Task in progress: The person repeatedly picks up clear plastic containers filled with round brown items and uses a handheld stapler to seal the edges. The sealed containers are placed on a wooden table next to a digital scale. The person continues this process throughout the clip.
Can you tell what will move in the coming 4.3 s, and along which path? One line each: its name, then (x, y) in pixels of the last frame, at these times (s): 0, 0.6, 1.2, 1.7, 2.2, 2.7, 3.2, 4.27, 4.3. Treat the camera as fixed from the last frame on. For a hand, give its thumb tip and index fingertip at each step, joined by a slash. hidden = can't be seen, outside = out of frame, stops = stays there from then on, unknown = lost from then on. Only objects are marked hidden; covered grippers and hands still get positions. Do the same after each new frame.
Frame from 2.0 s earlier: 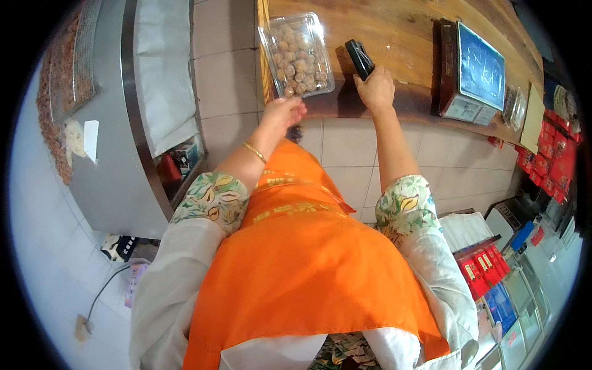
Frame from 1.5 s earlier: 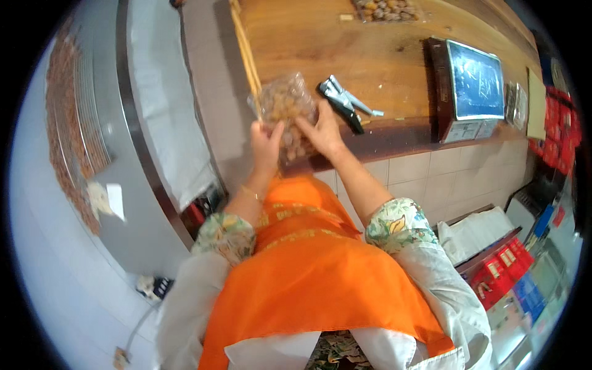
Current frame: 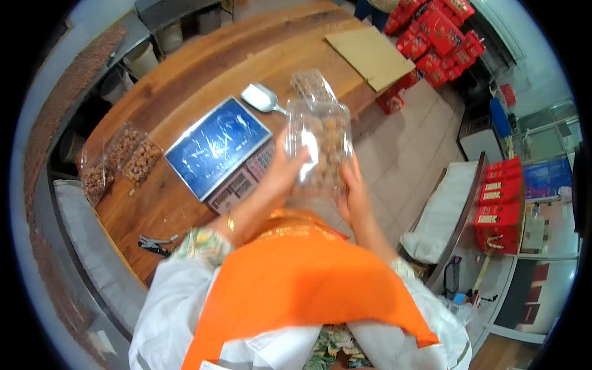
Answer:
black handheld stapler: (155, 245) (155, 245) (155, 245) (155, 245) (158, 244) (138, 217) (163, 214) (143, 206) (141, 207)
clear plastic container of round brown items: (319, 148) (359, 97) (329, 78) stops
clear plastic container of brown and orange round items: (142, 161) (142, 161) (142, 161) (142, 161) (142, 161) (142, 161) (153, 159) (146, 229) (144, 231)
left hand: (310, 149)/(291, 124) (259, 168)/(255, 167) (267, 241)/(268, 240) (214, 282)/(215, 279) (168, 248)/(162, 251) (154, 227)/(150, 219) (118, 147)/(116, 140) (145, 248)/(138, 235) (144, 246)/(138, 234)
right hand: (346, 164)/(344, 147) (365, 103)/(365, 96) (351, 102)/(349, 105) (203, 222)/(207, 218) (172, 238)/(168, 231) (146, 226)/(153, 214) (170, 225)/(176, 215) (153, 221)/(154, 212) (152, 221)/(154, 211)

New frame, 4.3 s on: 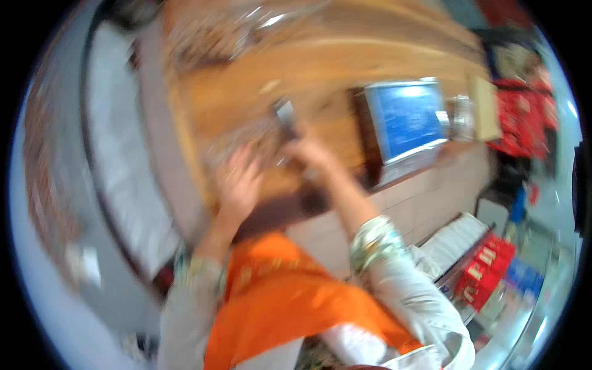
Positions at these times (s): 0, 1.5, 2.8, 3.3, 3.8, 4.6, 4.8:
black handheld stapler: (289, 128) (255, 165) (264, 223) (267, 222) (269, 225) (266, 220) (268, 219)
clear plastic container of brown and orange round items: (245, 151) (235, 170) (251, 172) (254, 169) stops
left hand: (257, 177)/(257, 158) (226, 201)/(224, 200) (246, 202)/(247, 203) (252, 202)/(252, 203) stops
right hand: (284, 149)/(284, 136) (262, 179)/(269, 159) (268, 237)/(269, 219) (273, 236)/(270, 220) (277, 238)/(272, 226) (273, 234)/(272, 217) (272, 230)/(273, 227)

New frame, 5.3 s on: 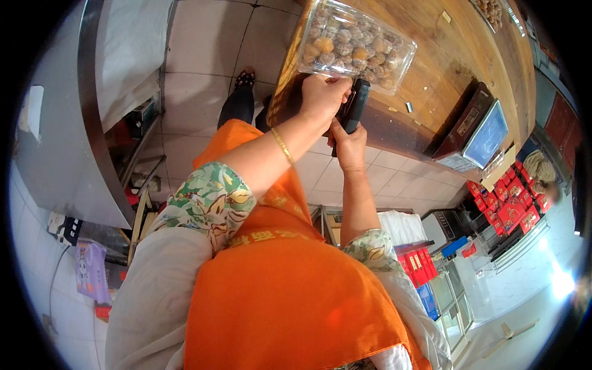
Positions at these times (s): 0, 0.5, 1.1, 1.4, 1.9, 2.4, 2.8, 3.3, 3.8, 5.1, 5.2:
black handheld stapler: (353, 113) (347, 119) (345, 116) (343, 125) (325, 153) (326, 146) (334, 144) (330, 140) (329, 143) (325, 135) (328, 138)
clear plastic container of brown and orange round items: (356, 45) (356, 49) (356, 53) (352, 56) (327, 67) (324, 65) (324, 64) (323, 65) (323, 59) (311, 61) (314, 62)
left hand: (350, 83)/(349, 88) (345, 81)/(342, 84) (346, 83)/(342, 88) (341, 87)/(337, 91) (308, 90)/(305, 89) (332, 112)/(330, 116) (333, 113)/(331, 118) (332, 114)/(330, 117) (330, 111)/(326, 109) (292, 110)/(288, 105) (298, 113)/(294, 109)
right hand: (333, 120)/(334, 126) (329, 133)/(326, 129) (324, 129)/(323, 128) (321, 134)/(315, 135) (307, 167)/(307, 158) (311, 160)/(314, 150) (318, 157)/(319, 147) (314, 149)/(317, 151) (312, 150)/(313, 153) (312, 153)/(316, 147) (314, 152)/(318, 146)

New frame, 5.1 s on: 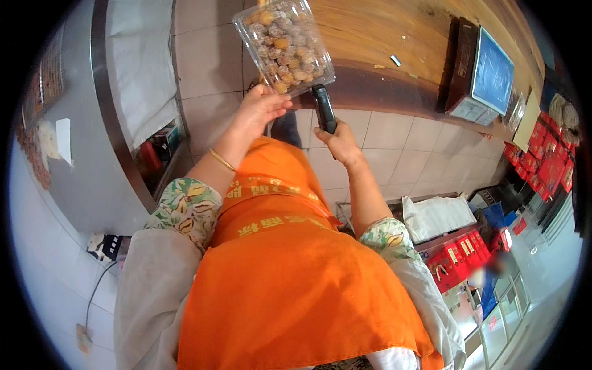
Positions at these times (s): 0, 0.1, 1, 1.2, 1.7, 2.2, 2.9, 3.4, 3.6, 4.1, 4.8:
black handheld stapler: (325, 113) (327, 115) (328, 114) (325, 113) (320, 109) (321, 112) (372, 124) (395, 67) (384, 10) (369, 58) (341, 100)
clear plastic container of brown and orange round items: (283, 47) (286, 47) (290, 46) (290, 47) (290, 46) (285, 41) (287, 28) (313, 9) (313, 9) (302, 25) (303, 27)
left hand: (282, 95)/(278, 92) (289, 96)/(286, 94) (306, 91)/(306, 95) (305, 92)/(305, 95) (304, 90)/(304, 91) (296, 87)/(295, 91) (238, 52)/(237, 49) (297, 29)/(292, 30) (324, 54)/(317, 51) (298, 80)/(286, 75) (315, 75)/(314, 77)
right hand: (315, 133)/(321, 128) (317, 131)/(321, 126) (321, 128)/(322, 122) (319, 128)/(323, 127) (314, 122)/(322, 124) (304, 123)/(305, 130) (349, 130)/(350, 127) (368, 73)/(372, 70) (364, 25)/(373, 18) (352, 76)/(355, 65) (330, 119)/(333, 116)

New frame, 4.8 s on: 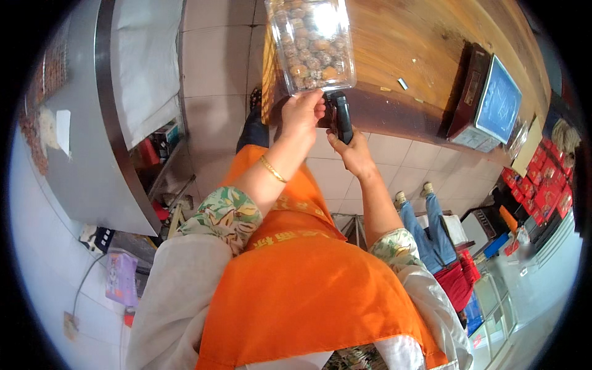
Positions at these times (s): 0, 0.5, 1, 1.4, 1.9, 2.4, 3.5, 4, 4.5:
black handheld stapler: (342, 120) (343, 121) (337, 117) (335, 120) (358, 136) (380, 48) (382, 57) stops
clear plastic container of brown and orange round items: (311, 42) (315, 44) (314, 46) (315, 42) (328, 41) (322, 45) (475, 191) (494, 216) (495, 173)
left hand: (319, 91)/(318, 93) (324, 95)/(322, 97) (323, 94)/(320, 95) (321, 93)/(319, 95) (322, 88)/(319, 89) (295, 100)/(293, 104) (479, 197)/(490, 159) (503, 220)/(506, 203) (493, 154)/(482, 144)
right hand: (329, 136)/(333, 133) (330, 134)/(333, 130) (325, 130)/(331, 129) (319, 131)/(325, 135) (343, 146)/(352, 143) (372, 62)/(396, 50) (463, 219)/(474, 201) (486, 236)/(490, 221) (496, 187)/(495, 181)

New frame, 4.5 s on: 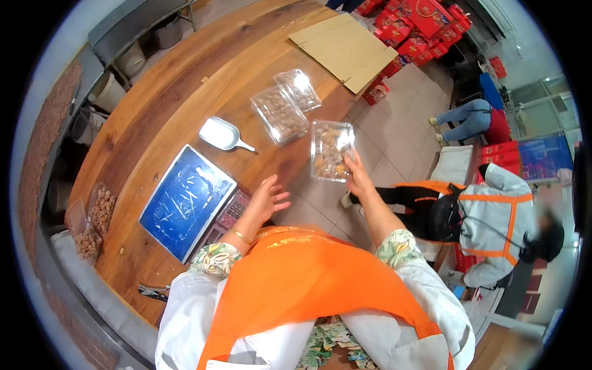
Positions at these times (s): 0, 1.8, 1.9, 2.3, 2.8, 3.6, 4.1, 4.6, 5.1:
clear plastic container of brown and orange round items: (332, 150) (309, 78) stops
clear plastic container of round brown items: (87, 242) (87, 242) (87, 242) (87, 242) (87, 242) (85, 243) (89, 238) (90, 238) (102, 265)
left hand: (273, 177)/(275, 178) (258, 190)/(254, 187) (254, 201)/(250, 199) (251, 305)/(248, 302) (255, 344)/(255, 339) (79, 257)/(80, 252) (64, 219)/(72, 212) (86, 239)/(84, 232) (99, 272)/(95, 268)
right hand: (345, 157)/(349, 147) (313, 131)/(313, 115) (309, 139)/(307, 123) (265, 240)/(251, 236) (189, 286)/(173, 281) (106, 236)/(108, 225) (103, 232)/(107, 231) (99, 232)/(106, 227) (117, 258)/(119, 245)

